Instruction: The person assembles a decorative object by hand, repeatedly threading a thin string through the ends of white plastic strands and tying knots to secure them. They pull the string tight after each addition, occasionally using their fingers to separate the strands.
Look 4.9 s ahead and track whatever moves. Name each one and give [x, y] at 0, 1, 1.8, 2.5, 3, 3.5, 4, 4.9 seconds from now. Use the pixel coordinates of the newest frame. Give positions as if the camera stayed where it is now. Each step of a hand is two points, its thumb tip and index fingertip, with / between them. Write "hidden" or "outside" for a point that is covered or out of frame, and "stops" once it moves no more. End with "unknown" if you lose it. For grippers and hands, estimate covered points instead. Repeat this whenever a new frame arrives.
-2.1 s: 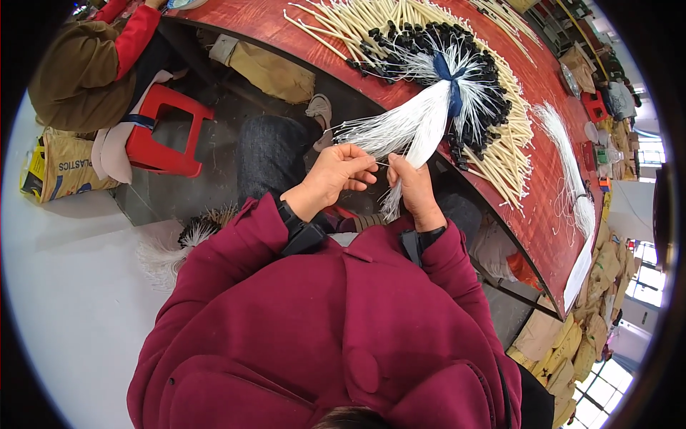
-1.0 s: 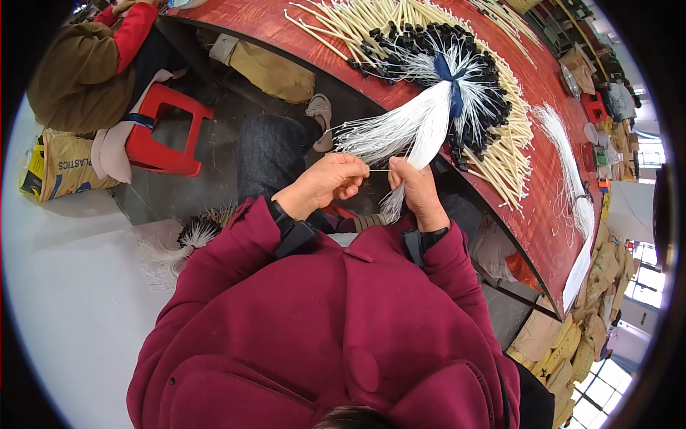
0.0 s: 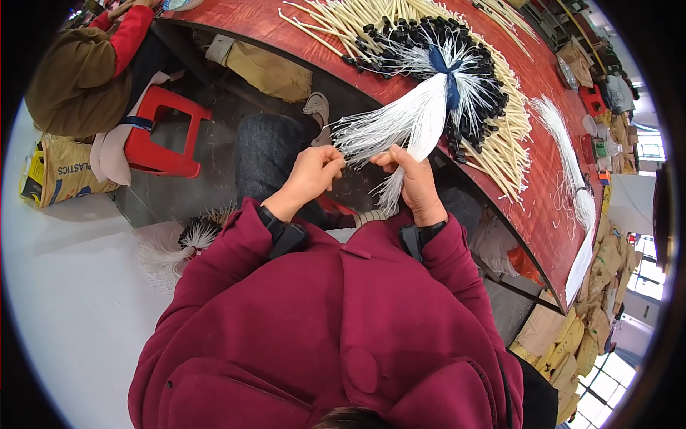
left hand: [345, 162]/[342, 162] [373, 184]/[371, 186] [392, 160]/[393, 162] [380, 163]/[376, 164] [383, 164]/[381, 163] [369, 152]/[367, 155] [366, 153]/[365, 163] [365, 154]/[364, 162]
right hand: [396, 148]/[387, 162] [393, 148]/[385, 157] [393, 145]/[389, 160] [391, 150]/[392, 170] [391, 150]/[391, 168] [392, 150]/[394, 168] [392, 151]/[397, 172] [393, 153]/[399, 175]

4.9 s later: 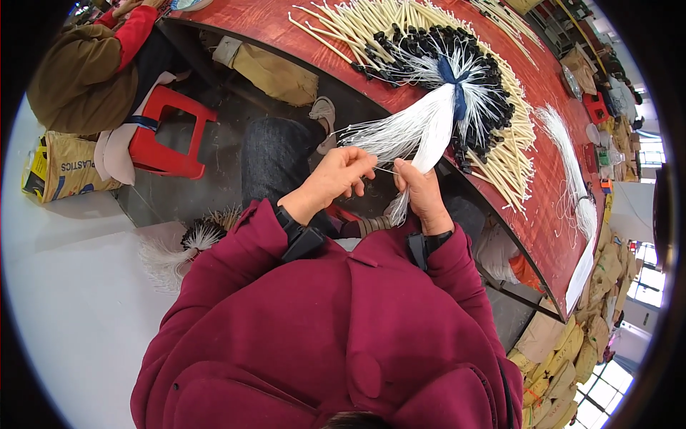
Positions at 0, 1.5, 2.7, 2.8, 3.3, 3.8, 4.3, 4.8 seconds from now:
left hand: [371, 161]/[370, 169] [394, 160]/[394, 162] [385, 171]/[383, 171] [382, 163]/[379, 164] [379, 159]/[377, 165] [367, 156]/[369, 164] [369, 177]/[366, 186] [372, 174]/[366, 174]
right hand: [399, 160]/[404, 182] [399, 155]/[396, 170] [395, 159]/[395, 176] [398, 158]/[400, 177] [399, 158]/[404, 177] [399, 159]/[405, 177] [399, 160]/[404, 176] [404, 153]/[384, 159]

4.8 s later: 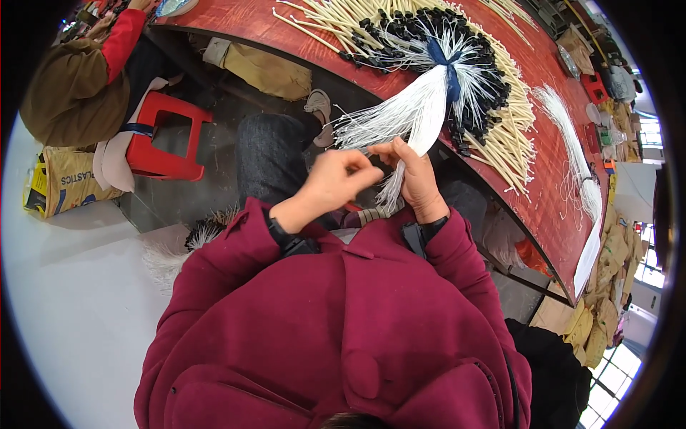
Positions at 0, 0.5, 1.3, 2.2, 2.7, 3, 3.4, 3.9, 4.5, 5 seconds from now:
left hand: [365, 163]/[360, 164] [395, 179]/[390, 182] [392, 159]/[394, 165] [379, 157]/[375, 157] [377, 149]/[373, 152] [367, 143]/[368, 149] [365, 150]/[366, 158] [359, 157]/[361, 165] [361, 168]/[362, 172] [365, 164]/[366, 172]
right hand: [397, 140]/[377, 147] [399, 137]/[376, 145] [396, 140]/[388, 150] [390, 145]/[391, 163] [391, 147]/[395, 163] stops

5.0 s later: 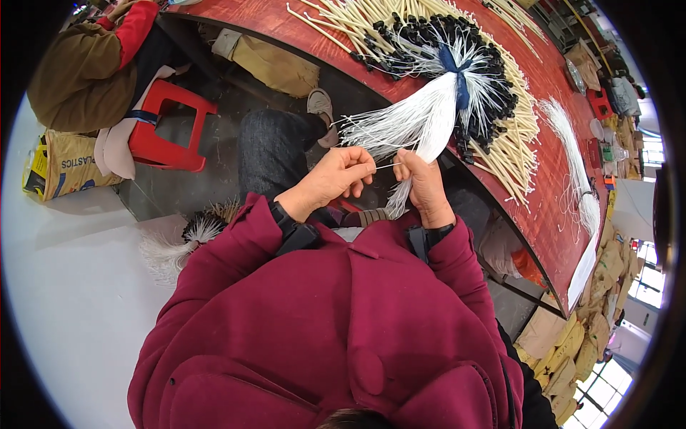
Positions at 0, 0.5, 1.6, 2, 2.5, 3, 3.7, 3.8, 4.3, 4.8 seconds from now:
left hand: [372, 165]/[372, 173] [360, 157]/[359, 162] [388, 170]/[390, 177] [386, 154]/[389, 152] [391, 159]/[390, 159] [393, 160]/[389, 159] [375, 155]/[374, 160] [376, 154]/[376, 161] [372, 162]/[375, 170] [378, 165]/[378, 176]
right hand: [401, 151]/[406, 165] [402, 150]/[399, 165] [403, 145]/[390, 154] [401, 146]/[400, 169] [398, 147]/[400, 168] [399, 145]/[398, 166] [400, 147]/[402, 164] stops

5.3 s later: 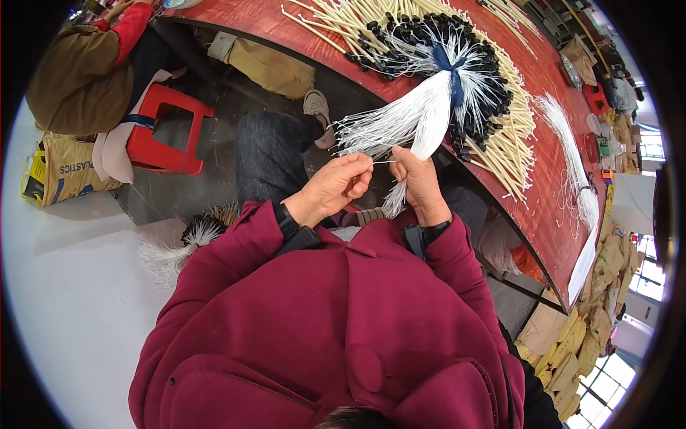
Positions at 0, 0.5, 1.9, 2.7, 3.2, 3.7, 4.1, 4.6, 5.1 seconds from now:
left hand: [368, 160]/[368, 169] [360, 153]/[358, 158] [384, 154]/[389, 151] [383, 167]/[381, 164] [387, 163]/[387, 161] [376, 159]/[377, 163] [363, 166]/[364, 171] [391, 149]/[395, 158] [382, 157]/[384, 156]
right hand: [395, 148]/[404, 165] [405, 143]/[388, 152] [397, 148]/[397, 166] stops

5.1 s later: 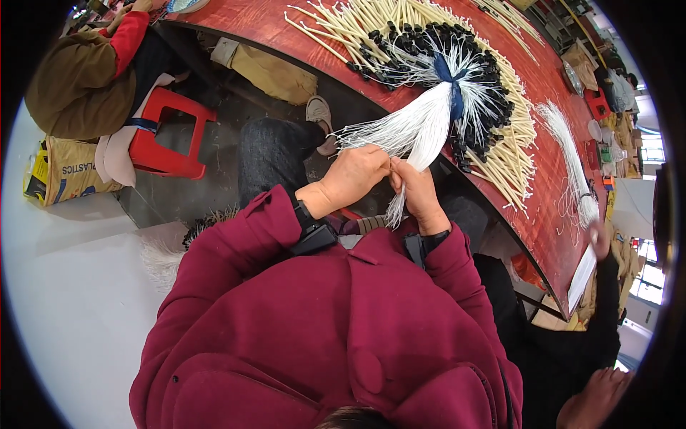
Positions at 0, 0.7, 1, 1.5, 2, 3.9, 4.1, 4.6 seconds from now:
left hand: [384, 166]/[386, 165] [386, 164]/[384, 168] [377, 162]/[377, 167] [375, 171]/[374, 177] [375, 160]/[378, 173] [384, 188]/[384, 190] [409, 175]/[412, 184] [403, 184]/[397, 192]
right hand: [396, 160]/[396, 178] [396, 158]/[398, 177] [397, 158]/[401, 178] [396, 160]/[401, 180] [401, 159]/[408, 181] [405, 160]/[377, 161] [409, 157]/[379, 156] [431, 143]/[395, 138]

